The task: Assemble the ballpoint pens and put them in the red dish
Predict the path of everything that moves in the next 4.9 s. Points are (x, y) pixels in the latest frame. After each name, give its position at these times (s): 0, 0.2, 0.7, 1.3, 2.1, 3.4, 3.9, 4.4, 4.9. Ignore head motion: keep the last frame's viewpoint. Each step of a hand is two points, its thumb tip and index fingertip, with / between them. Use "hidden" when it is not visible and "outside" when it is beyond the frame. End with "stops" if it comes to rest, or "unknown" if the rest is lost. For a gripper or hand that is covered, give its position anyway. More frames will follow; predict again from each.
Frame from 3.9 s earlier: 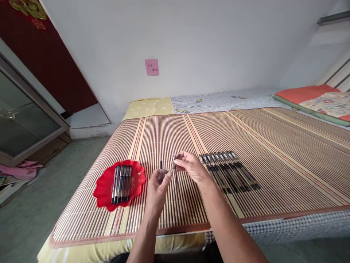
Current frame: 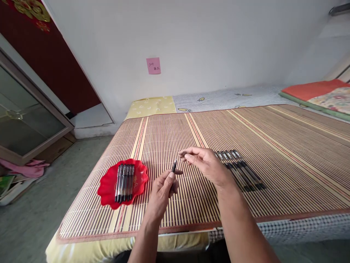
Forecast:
clear pen barrel with black grip: (173, 175) (174, 175) (176, 176) (177, 177) (178, 177) (163, 172) (166, 172) (169, 173) (174, 173)
clear and black pen cap: hidden hidden hidden hidden hidden (204, 157) (192, 160) (187, 153) (180, 156)
left hand: (174, 172)/(183, 173) (176, 172)/(184, 175) (178, 173)/(187, 177) (180, 174)/(188, 177) (181, 174)/(189, 177) (166, 169)/(169, 170) (169, 170)/(172, 169) (173, 170)/(177, 170) (176, 173)/(180, 173)
right hand: (184, 157)/(178, 155) (180, 161)/(174, 161) (179, 160)/(177, 163) (178, 164)/(181, 166) (179, 163)/(180, 166) (209, 158)/(202, 155) (189, 162)/(191, 159) (182, 156)/(184, 157) (178, 157)/(179, 157)

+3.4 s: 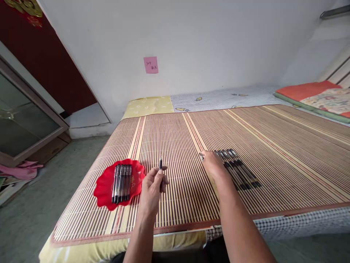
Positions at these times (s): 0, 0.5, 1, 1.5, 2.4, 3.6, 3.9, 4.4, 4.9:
clear pen barrel with black grip: (161, 172) (164, 172) (167, 173) (171, 173) (171, 174) (165, 172) (167, 171) (166, 170) (143, 178)
clear and black pen cap: (201, 156) (190, 159) (184, 153) (178, 156) (173, 161) (168, 160) (170, 158) (167, 155) (143, 163)
left hand: (164, 169)/(166, 169) (166, 170)/(169, 169) (170, 170)/(174, 170) (174, 172)/(178, 172) (176, 175)/(170, 178) (171, 173)/(162, 174) (170, 173)/(166, 174) (170, 174)/(167, 177) unknown
right hand: (206, 158)/(199, 155) (187, 162)/(188, 159) (179, 156)/(181, 157) (176, 157)/(176, 157) (169, 166)/(174, 165) (165, 169)/(166, 166) (168, 166)/(166, 163) (165, 163)/(164, 159) (165, 164)/(164, 162)

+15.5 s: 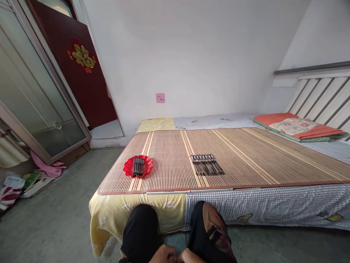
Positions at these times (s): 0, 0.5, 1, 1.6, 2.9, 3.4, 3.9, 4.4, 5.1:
clear pen barrel with black grip: (197, 169) (197, 169) (197, 169) (196, 168) (178, 166) (175, 166) (169, 162) (167, 161) (166, 157)

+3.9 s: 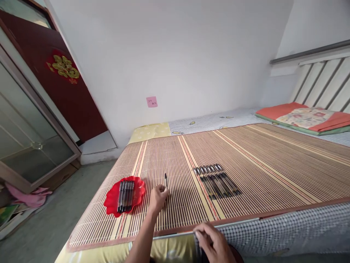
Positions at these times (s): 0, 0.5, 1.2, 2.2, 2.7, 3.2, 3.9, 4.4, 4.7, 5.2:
thin black ink refill: hidden (164, 175) (169, 171) (177, 161) (177, 161) (170, 165) (168, 169) hidden hidden hidden
left hand: (170, 188)/(165, 193) (164, 182)/(163, 189) (159, 180)/(163, 181) (162, 182)/(167, 180) (162, 183)/(166, 180) (163, 182)/(167, 181) (165, 182)/(169, 185) (168, 185)/(168, 188) stops

